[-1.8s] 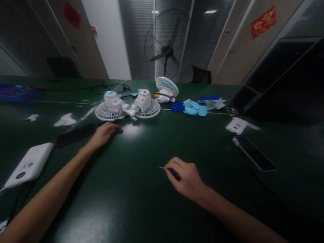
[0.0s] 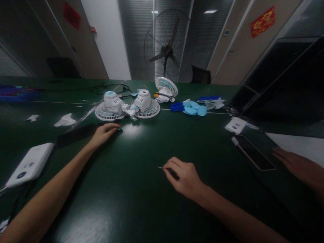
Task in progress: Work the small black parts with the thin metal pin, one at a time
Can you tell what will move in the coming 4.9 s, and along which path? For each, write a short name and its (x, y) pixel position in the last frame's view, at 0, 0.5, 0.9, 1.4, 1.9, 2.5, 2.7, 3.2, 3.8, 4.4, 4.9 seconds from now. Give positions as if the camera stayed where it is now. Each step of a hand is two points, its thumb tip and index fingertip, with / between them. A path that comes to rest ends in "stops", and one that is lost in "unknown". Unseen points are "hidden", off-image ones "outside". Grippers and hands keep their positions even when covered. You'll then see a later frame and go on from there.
small black part with green circuit board: (119, 130) (143, 154) (152, 165) (154, 167) (153, 166) (152, 166) (152, 166) (151, 167) (153, 168) (125, 131) (119, 129)
left hand: (118, 129)/(119, 127) (145, 158)/(148, 155) (154, 169)/(157, 167) (156, 173)/(158, 170) (155, 172)/(157, 169) (154, 172)/(157, 170) (155, 173)/(157, 170) (154, 171)/(156, 169) (154, 175)/(160, 168) (126, 134)/(128, 131) (117, 128)/(117, 125)
right hand: (167, 170)/(163, 170) (167, 169)/(163, 169) (167, 169)/(164, 169) (165, 174)/(161, 173) (168, 171)/(164, 171) (165, 171)/(161, 171) (165, 171)/(161, 171) (160, 173)/(157, 171) (165, 173)/(161, 173) stops

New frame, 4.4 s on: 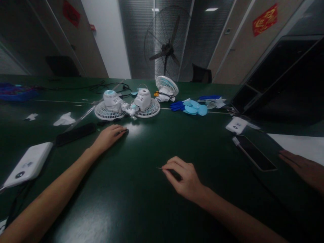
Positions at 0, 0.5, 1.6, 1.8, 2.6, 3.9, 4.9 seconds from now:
thin metal pin tool with black handle: (172, 173) (171, 173) (170, 174) (170, 174) (171, 172) (177, 164) (177, 165)
small black part with green circuit board: (125, 131) (119, 128) (119, 128) (119, 128) (151, 165) (158, 162) (119, 131)
left hand: (125, 134)/(128, 130) (117, 127)/(117, 124) (121, 128)/(119, 125) (121, 128)/(119, 125) (153, 169)/(156, 165) (154, 169)/(161, 167) (118, 129)/(119, 129)
right hand: (166, 171)/(163, 170) (166, 172)/(162, 171) (165, 173)/(161, 172) (165, 173)/(161, 172) (166, 170)/(164, 171) (172, 160)/(169, 163) (171, 162)/(169, 164)

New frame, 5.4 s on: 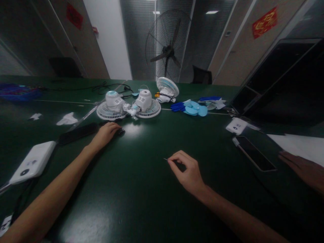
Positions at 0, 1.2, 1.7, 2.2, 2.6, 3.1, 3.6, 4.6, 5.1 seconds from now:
thin metal pin tool with black handle: (177, 164) (176, 164) (177, 164) (177, 164) (173, 166) (173, 170) (169, 173) (171, 170) (171, 171)
small black part with green circuit board: (121, 132) (123, 131) (123, 131) (123, 129) (152, 159) (155, 164) (155, 166) (123, 130) (123, 130)
left hand: (120, 130)/(122, 130) (123, 130)/(123, 128) (123, 129)/(121, 128) (125, 131)/(126, 130) (152, 162)/(156, 160) (155, 168)/(159, 163) (157, 171)/(162, 166) (88, 132)/(82, 128) (88, 131)/(80, 123)
right hand: (171, 161)/(169, 163) (171, 161)/(168, 163) (171, 161)/(168, 163) (170, 161)/(168, 163) (168, 164)/(166, 165) (168, 168)/(166, 169) (164, 171)/(160, 171) (166, 168)/(163, 169) (166, 168)/(164, 169)

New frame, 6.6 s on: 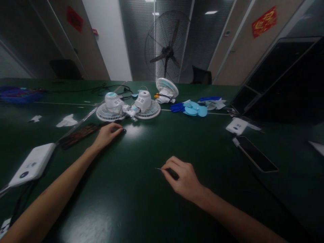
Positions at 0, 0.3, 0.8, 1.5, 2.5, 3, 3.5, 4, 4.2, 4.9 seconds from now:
small black part with green circuit board: (123, 131) (123, 131) (132, 137) (154, 165) (153, 165) (154, 166) (140, 143) (125, 129) stops
left hand: (123, 130)/(122, 129) (122, 130)/(122, 129) (130, 139)/(134, 137) (156, 170)/(158, 165) (156, 171)/(157, 168) (156, 173)/(159, 169) (140, 148)/(145, 147) (119, 132)/(120, 129) (120, 132)/(118, 132) (123, 129)/(123, 126)
right hand: (164, 170)/(162, 171) (164, 170)/(162, 171) (165, 169)/(162, 170) (167, 167)/(165, 168) (168, 169)/(166, 171) (165, 168)/(162, 169) (168, 165)/(166, 167) stops

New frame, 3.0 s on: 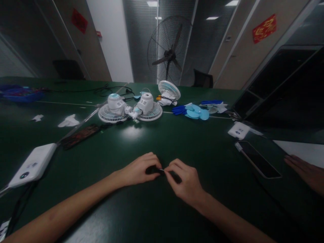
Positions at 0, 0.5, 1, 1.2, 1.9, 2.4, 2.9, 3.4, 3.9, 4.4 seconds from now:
small black part with green circuit board: (157, 170) (143, 146) (127, 131) (127, 131) (127, 131) (127, 131) (128, 132) (128, 132) (146, 148) (157, 168)
left hand: (158, 177)/(161, 173) (142, 151)/(147, 150) (122, 134)/(122, 130) (122, 134)/(120, 134) (125, 131)/(125, 128) (127, 130)/(127, 128) (128, 129)/(127, 129) (128, 130)/(127, 130) (145, 150)/(148, 150) (156, 172)/(161, 168)

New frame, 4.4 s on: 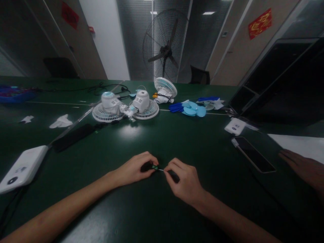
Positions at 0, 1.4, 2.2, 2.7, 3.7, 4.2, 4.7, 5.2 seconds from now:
small black part with green circuit board: (153, 167) (139, 143) (123, 132) (124, 131) (151, 166) (152, 169) (154, 166) (154, 162)
left hand: (152, 171)/(157, 166) (136, 146)/(141, 143) (119, 136)/(118, 132) (122, 132)/(124, 127) (152, 171)/(155, 168) (154, 175)/(157, 171) (154, 171)/(157, 167) (153, 166)/(157, 163)

